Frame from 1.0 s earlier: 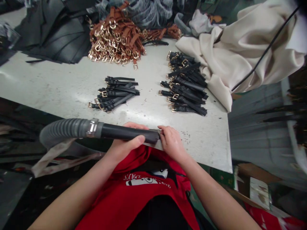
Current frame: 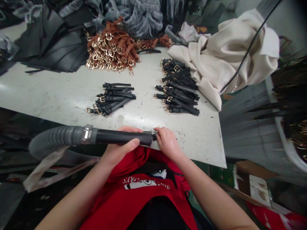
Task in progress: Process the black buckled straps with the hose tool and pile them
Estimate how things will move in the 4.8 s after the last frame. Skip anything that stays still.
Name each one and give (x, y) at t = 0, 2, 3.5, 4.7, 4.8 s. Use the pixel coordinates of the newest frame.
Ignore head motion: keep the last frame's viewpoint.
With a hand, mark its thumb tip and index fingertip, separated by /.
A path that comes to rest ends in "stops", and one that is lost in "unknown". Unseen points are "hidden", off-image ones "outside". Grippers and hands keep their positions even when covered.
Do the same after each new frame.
black nozzle tool with gray ribbed hose: (106, 136) (69, 141) (63, 150) (60, 158) (60, 159)
black strap with gold buckle: (156, 137) (179, 114) hidden hidden hidden
black strap with gold buckle: hidden hidden (163, 118) (160, 125) (162, 133)
left hand: (136, 138)/(134, 133) (96, 134)/(102, 134) (87, 140)/(97, 138) unknown
right hand: (157, 134)/(153, 131) (180, 116)/(178, 114) (187, 115)/(186, 112) (161, 126)/(157, 122) (163, 134)/(158, 130)

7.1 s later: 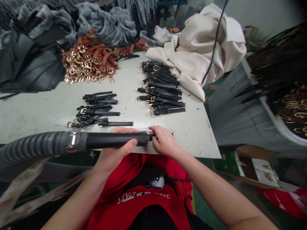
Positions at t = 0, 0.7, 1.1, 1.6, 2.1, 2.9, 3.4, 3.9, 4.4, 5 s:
black nozzle tool with gray ribbed hose: (95, 140) (64, 155) (85, 146) (86, 146) (38, 182) (44, 185) (43, 186) (47, 186) (50, 187) (54, 185)
left hand: (135, 140)/(135, 133) (106, 145)/(105, 140) (117, 142)/(117, 138) (121, 139)/(122, 136) (82, 163)/(86, 157) (84, 168)/(94, 160) (82, 171)/(93, 162) (85, 172)/(92, 163) (87, 173)/(95, 164) (99, 172)/(103, 162)
right hand: (156, 138)/(148, 130) (154, 138)/(148, 134) (152, 138)/(148, 136) (153, 138)/(149, 136) (148, 140)/(147, 137) (149, 139)/(149, 142) (149, 138)/(149, 141) (152, 133)/(152, 135) (149, 140)/(150, 142) (156, 136)/(153, 135)

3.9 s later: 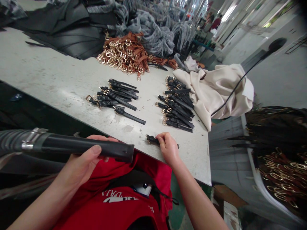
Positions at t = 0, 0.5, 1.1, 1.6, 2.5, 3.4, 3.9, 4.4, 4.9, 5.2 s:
black nozzle tool with gray ribbed hose: (65, 143) (66, 145) (79, 145) (122, 126) (83, 135) (65, 139) (96, 133) (117, 127) (87, 125) (108, 125)
black strap with gold buckle: (156, 141) (156, 141) (159, 143) (158, 142) (155, 148) (152, 146) (153, 146) (157, 147) (153, 145) (154, 146)
left hand: (102, 146)/(106, 140) (103, 148)/(107, 143) (119, 150)/(120, 143) (155, 139)/(153, 132) (118, 143)/(116, 134) (106, 144)/(107, 134) (133, 142)/(131, 134) (145, 144)/(144, 136) (125, 135)/(122, 128) (139, 138)/(135, 131)
right hand: (159, 137)/(158, 139) (154, 143)/(155, 144) (162, 141)/(159, 140) (159, 141)/(157, 141) (157, 150)/(155, 149) (144, 144)/(148, 144) (155, 147)/(153, 146) (157, 146)/(154, 146) (157, 145)/(152, 143) (157, 146)/(153, 143)

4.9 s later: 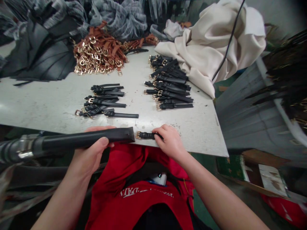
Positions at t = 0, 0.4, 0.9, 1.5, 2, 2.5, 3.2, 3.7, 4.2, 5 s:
black nozzle tool with gray ribbed hose: (62, 142) (88, 135) (88, 137) (63, 157) (37, 168) (28, 173) (37, 170) (32, 172) (31, 179) (78, 137)
black strap with gold buckle: (153, 135) (155, 137) (155, 135) (154, 135) (172, 107) stops
black strap with gold buckle: (121, 115) (121, 115) (121, 115) (121, 115) (121, 115) (118, 117) (142, 129) (142, 130) (144, 133) (148, 130)
left hand: (110, 137)/(108, 132) (126, 135)/(122, 130) (123, 137)/(121, 131) (86, 145)/(91, 143) (71, 153)/(82, 148) (67, 156)/(76, 150) (78, 158)/(86, 149) (73, 157)/(83, 148) (74, 164)/(82, 154) (117, 133)/(114, 128)
right hand: (156, 135)/(152, 134) (157, 135)/(153, 134) (157, 135)/(152, 134) (156, 139)/(156, 134) (177, 108)/(173, 105) (125, 121)/(123, 118) (139, 132)/(139, 128) (140, 131)/(130, 126) (134, 140)/(136, 125) (150, 130)/(147, 130)

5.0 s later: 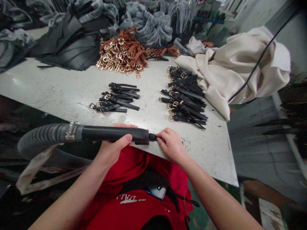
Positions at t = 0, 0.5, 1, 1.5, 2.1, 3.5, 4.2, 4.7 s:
black nozzle tool with gray ribbed hose: (94, 133) (72, 138) (118, 125) (113, 122) (102, 135) (76, 142) (51, 151) (82, 152)
black strap with gold buckle: (156, 138) (156, 138) (164, 137) (161, 139) (165, 139) (163, 135) (162, 137) (157, 140)
left hand: (131, 136)/(127, 130) (112, 134)/(111, 129) (151, 137)/(150, 129) (144, 130)/(140, 125) (141, 143)/(139, 134) (113, 139)/(114, 132) (93, 143)/(97, 137) (126, 149)/(122, 142)
right hand: (158, 138)/(154, 138) (161, 138)/(156, 135) (163, 138)/(157, 127) (164, 136)/(158, 125) (186, 147)/(183, 140) (176, 137)/(175, 134) (166, 144)/(166, 142) (159, 137)/(157, 137)

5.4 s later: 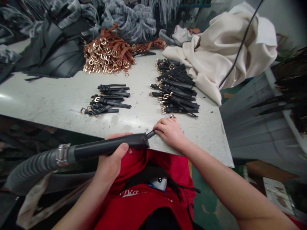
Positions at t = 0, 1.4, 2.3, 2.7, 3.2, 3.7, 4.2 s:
black nozzle tool with gray ribbed hose: (86, 151) (88, 134) (64, 147) (52, 155) (66, 151) (83, 141) (82, 142)
black strap with gold buckle: (154, 132) (159, 135) (164, 133) (171, 131) (167, 131) (167, 131) (165, 132)
left hand: (130, 142)/(125, 137) (128, 131)/(124, 128) (100, 140)/(101, 136) (91, 147)/(95, 139) (106, 146)/(108, 139) (120, 139)/(119, 133) (118, 139)/(118, 133)
right hand: (154, 131)/(153, 131) (165, 135)/(163, 135) (170, 134)/(169, 136) (170, 138)/(170, 143) (159, 134)/(156, 129) (163, 134)/(159, 130) (163, 132)/(161, 129)

